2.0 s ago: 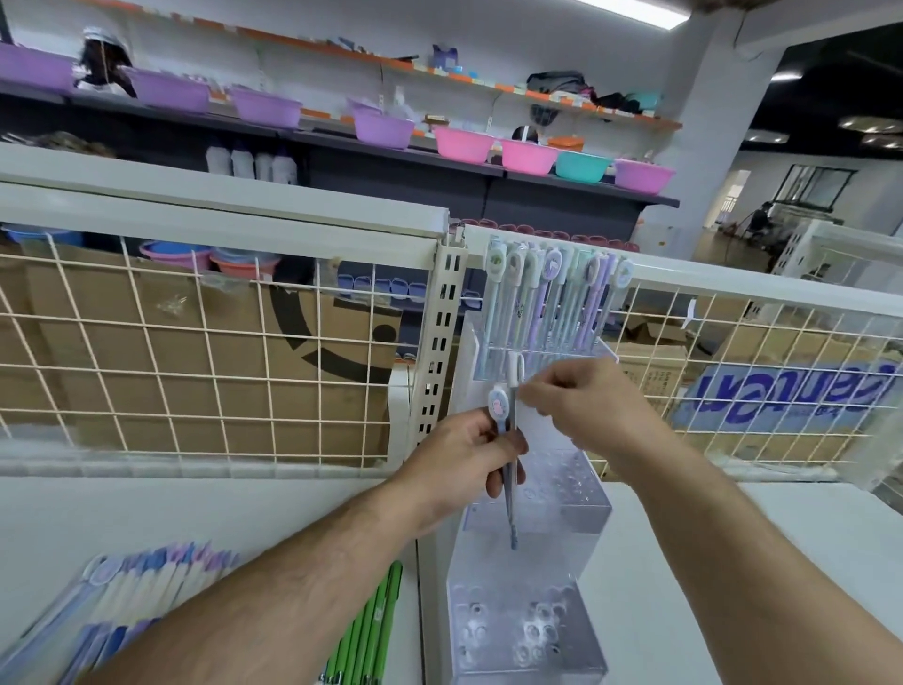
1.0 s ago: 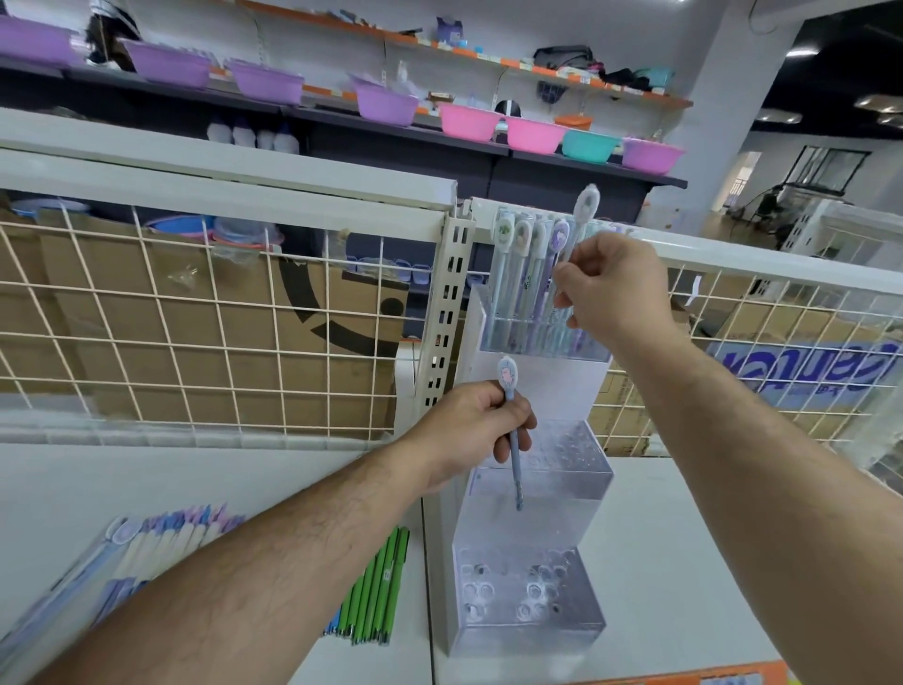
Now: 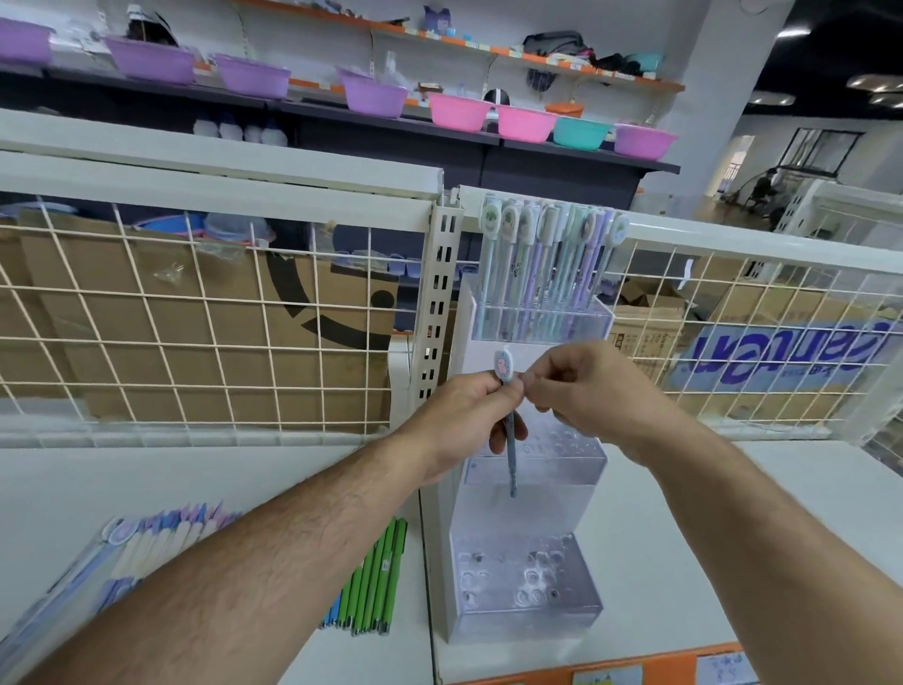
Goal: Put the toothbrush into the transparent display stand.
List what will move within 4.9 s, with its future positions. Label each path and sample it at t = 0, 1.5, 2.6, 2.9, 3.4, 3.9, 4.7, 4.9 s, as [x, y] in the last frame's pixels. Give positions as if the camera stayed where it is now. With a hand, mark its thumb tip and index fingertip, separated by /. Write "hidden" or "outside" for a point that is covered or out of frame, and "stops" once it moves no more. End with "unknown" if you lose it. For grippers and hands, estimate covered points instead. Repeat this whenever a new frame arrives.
blue toothbrush with oval head: [509, 424] [562, 264] [549, 275] [549, 275] hidden hidden hidden hidden
blue toothbrush with oval head: [63, 586] [63, 586] [63, 586] [63, 586] hidden hidden [20, 590] [33, 576]
white toothbrush with oval head: [52, 582] [52, 582] [52, 582] [52, 582] hidden hidden [8, 588] [21, 578]
left hand: [523, 376]/[537, 403] [520, 428]/[541, 419] [499, 396]/[513, 389] [461, 415]/[471, 408] [252, 504]/[267, 483] [51, 584]/[61, 568] [22, 595]/[18, 596] [45, 576]/[17, 592]
right hand: [520, 383]/[529, 398] [559, 262]/[570, 287] [529, 398]/[531, 379] [488, 416]/[488, 393] [260, 516]/[277, 484] [84, 603]/[111, 590] [90, 610]/[113, 603] [106, 608]/[128, 600]

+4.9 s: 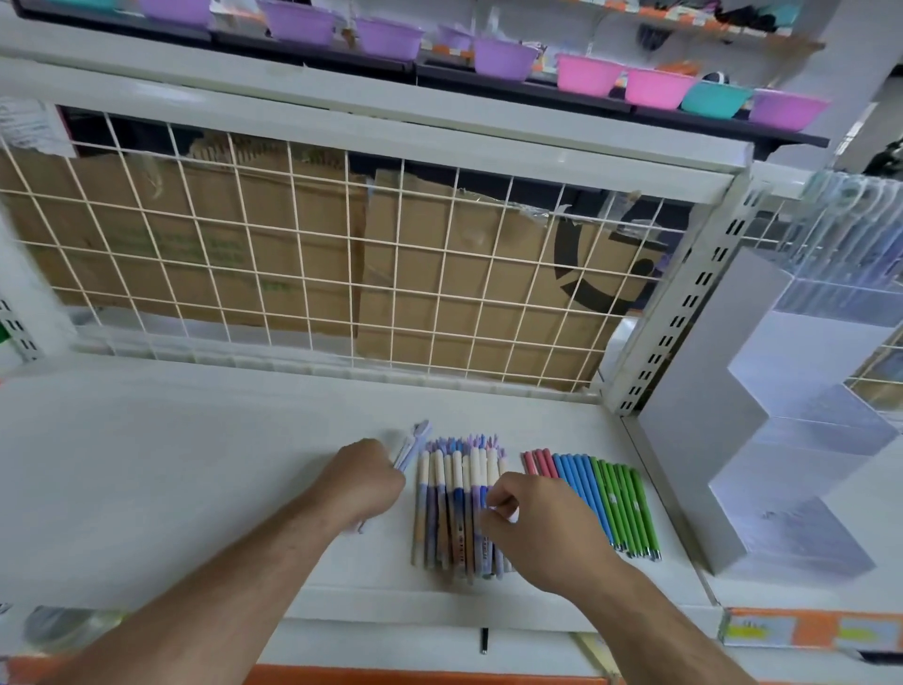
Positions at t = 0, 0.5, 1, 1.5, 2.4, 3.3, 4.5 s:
blue toothbrush with oval head: [395, 473] [582, 441] [838, 417] outside outside outside hidden
white toothbrush with oval head: [388, 473] [584, 441] [892, 420] outside outside outside outside
left hand: [388, 475]/[380, 484] [560, 454]/[552, 458] [768, 429]/[758, 427] [853, 374]/[848, 379] [851, 376]/[847, 384] [858, 390]/[847, 398] [833, 402]/[848, 397]
right hand: [483, 503]/[485, 500] [572, 439]/[573, 452] [773, 407]/[780, 426] outside [902, 238]/[889, 260] [876, 336]/[879, 356] [897, 270]/outside

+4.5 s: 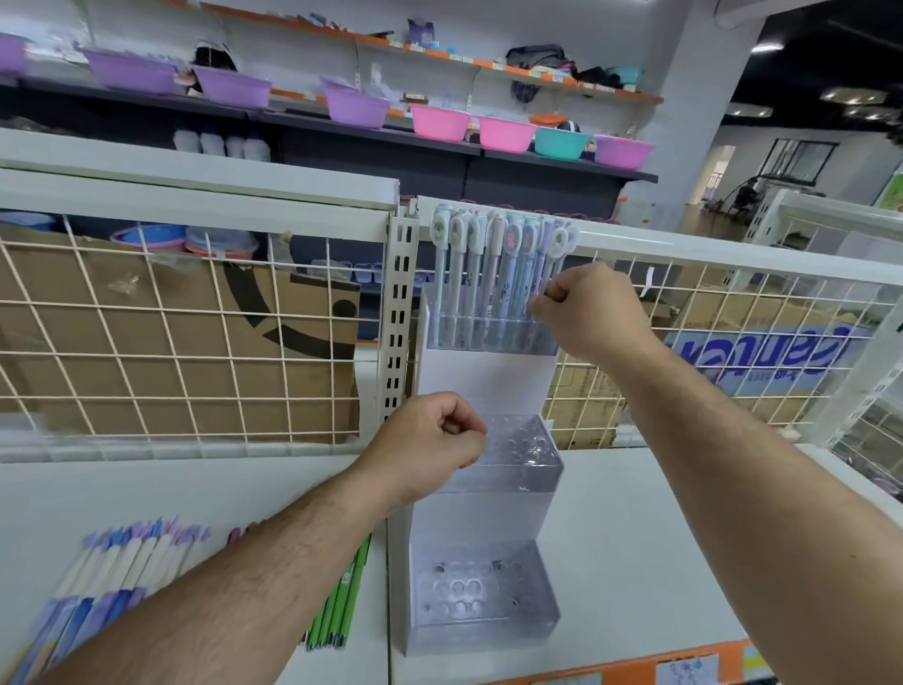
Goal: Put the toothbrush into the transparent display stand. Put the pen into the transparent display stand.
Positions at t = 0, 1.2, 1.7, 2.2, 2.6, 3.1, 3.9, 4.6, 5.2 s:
cream pen with pale patterned barrel: hidden hidden hidden hidden hidden outside [177, 603] [396, 493] [479, 375]
cream pen with orange patterned barrel: hidden hidden hidden hidden hidden hidden [161, 604] [347, 536] [386, 463]
cream pen with orange patterned barrel: hidden hidden hidden hidden hidden hidden [167, 586] [336, 523] [375, 452]
cream pen with blue and pink barrel: hidden hidden hidden [43, 610] [32, 608] outside [157, 582] [326, 521] [365, 458]
left hand: [477, 442]/[486, 436] [295, 498]/[300, 486] [77, 592]/[42, 586] [91, 601]/[33, 610] [57, 581]/[22, 610] [30, 583]/[23, 606] [197, 559]/[223, 573] [355, 500]/[373, 518] [388, 439]/[410, 449]
right hand: [540, 299]/[559, 325] [318, 496]/[330, 477] [112, 608]/[140, 589] [93, 630]/[115, 623] [94, 636]/[109, 612] [101, 626]/[111, 617] [194, 550]/[193, 571] [400, 478]/[397, 483] [485, 360]/[484, 370]

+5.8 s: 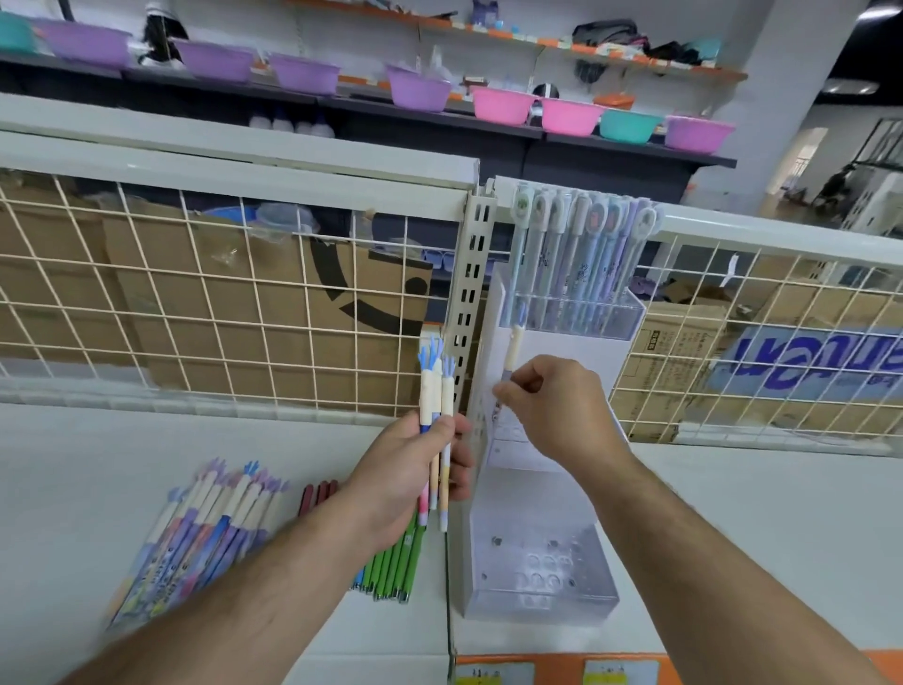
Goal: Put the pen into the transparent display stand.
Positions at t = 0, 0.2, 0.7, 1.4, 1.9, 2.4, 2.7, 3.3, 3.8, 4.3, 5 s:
cream pen with orange patterned barrel: [446, 441] [457, 452] [515, 416] [530, 369] [522, 372] stops
cream pen with orange patterned barrel: [435, 428] [447, 437] [458, 451] [431, 446] [451, 439] [505, 421] [584, 357] [540, 377] stops
cream pen with blue and pink barrel: [425, 435] [436, 443] [446, 458] [419, 453] [435, 455] [468, 463] [453, 447] [449, 444] [449, 444] [449, 443] [527, 427]
left hand: [449, 418]/[467, 431] [458, 429]/[481, 445] [476, 442]/[495, 460] [442, 436]/[463, 451] [461, 443]/[485, 455] [495, 454]/[518, 469] [478, 437]/[505, 436] [473, 432]/[502, 430] [473, 432]/[504, 431] [472, 432]/[502, 430] [530, 458]/[542, 470]
right hand: [500, 378]/[512, 392] [496, 398]/[501, 426] [527, 400]/[529, 411] [538, 359]/[538, 361] [521, 388]/[525, 403] [502, 423]/[512, 443] [589, 350]/[585, 364] [541, 374]/[548, 391] [540, 379]/[545, 390] [541, 378]/[546, 392] [525, 400]/[543, 432]

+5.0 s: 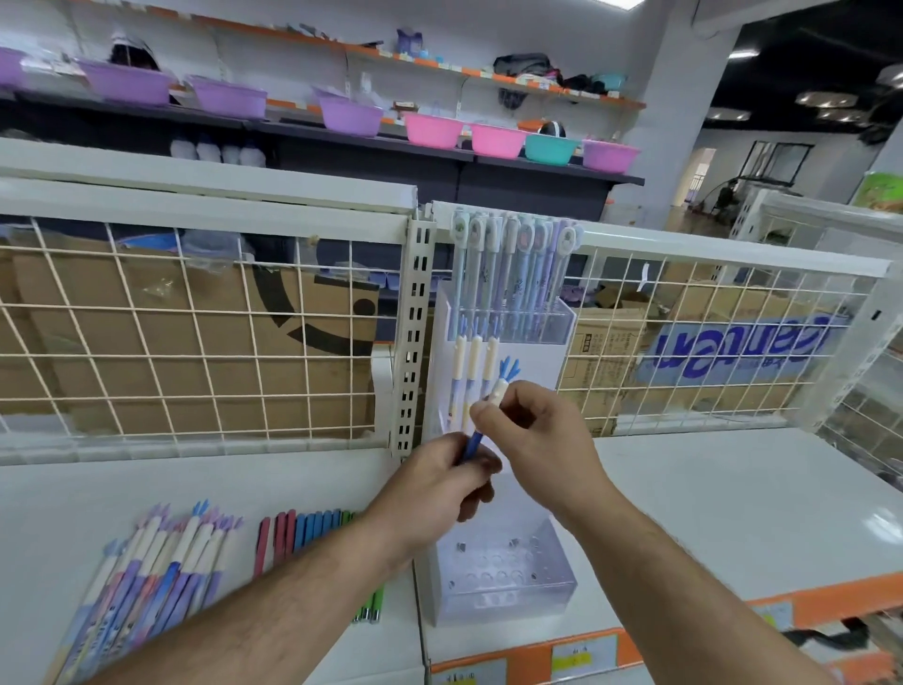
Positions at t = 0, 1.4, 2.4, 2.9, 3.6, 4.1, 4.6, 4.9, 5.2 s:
cream pen with blue and pink barrel: [480, 431] [498, 387] stops
cream pen with orange patterned barrel: hidden hidden hidden hidden hidden hidden [74, 579] [132, 553] [246, 542]
cream pen with pink tip and yellow barrel: hidden hidden hidden hidden hidden hidden [82, 586] [147, 563] [251, 534]
cream pen with purple barrel: hidden hidden hidden hidden [78, 597] [82, 573] [67, 538] [138, 526] [242, 506]
left hand: [485, 459]/[497, 470] [446, 452]/[457, 440] [317, 517]/[323, 503] [104, 584]/[84, 580] [100, 569]/[70, 589] [85, 561]/[82, 578] [97, 528]/[102, 552] [157, 530]/[183, 551] [259, 523]/[283, 536]
right hand: [476, 406]/[495, 434] [499, 399]/[511, 410] [337, 525]/[346, 502] [130, 616]/[147, 606] [137, 619]/[144, 622] [129, 605]/[140, 603] [45, 637]/[63, 637] [116, 608]/[140, 618] [265, 525]/[281, 555]

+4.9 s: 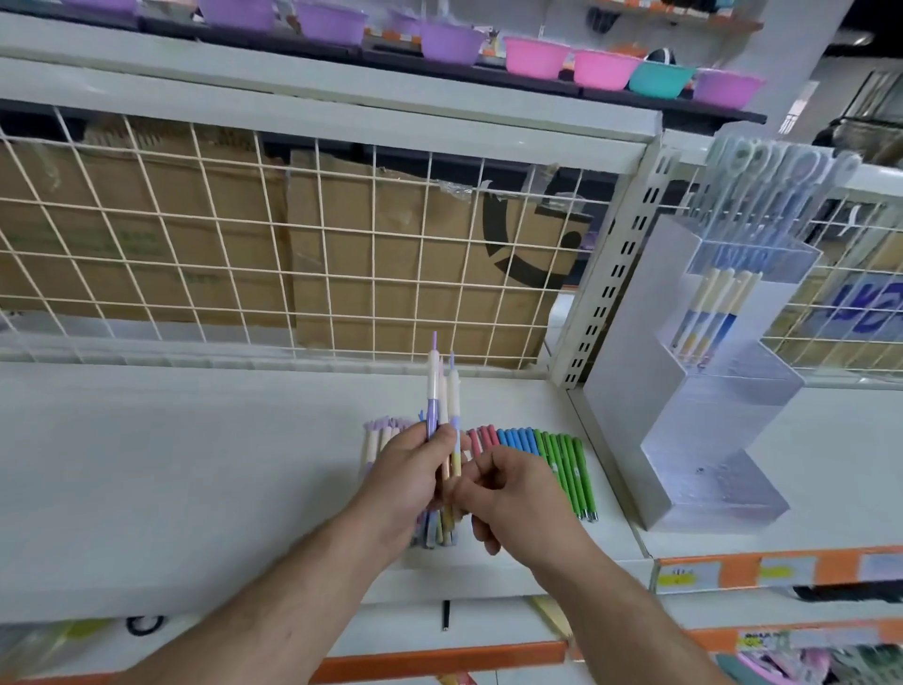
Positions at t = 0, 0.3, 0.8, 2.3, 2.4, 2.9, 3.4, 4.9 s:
cream pen with orange patterned barrel: [456, 438] [555, 436] [752, 402] [752, 322] [756, 321] [799, 313] stops
cream pen with pink tip and yellow barrel: [444, 449] [543, 433] [740, 402] [717, 357] [717, 356] [753, 343] [833, 299] [792, 314]
cream pen with purple barrel: [432, 419] [525, 409] [705, 392] [687, 334] [687, 334] [701, 345] [699, 345] [833, 307]
left hand: [451, 423]/[469, 443] [544, 425]/[562, 438] [718, 403]/[741, 416] [704, 351]/[718, 365] [706, 350]/[719, 365] [716, 356]/[733, 364] [712, 362]/[737, 371] [749, 367]/[755, 365]
right hand: [449, 479]/[463, 490] [564, 424]/[577, 451] [742, 392]/[753, 406] [744, 324]/[758, 329] [746, 323]/[765, 336] [745, 325]/[752, 346] [824, 286]/[825, 289] [827, 305]/[836, 320]

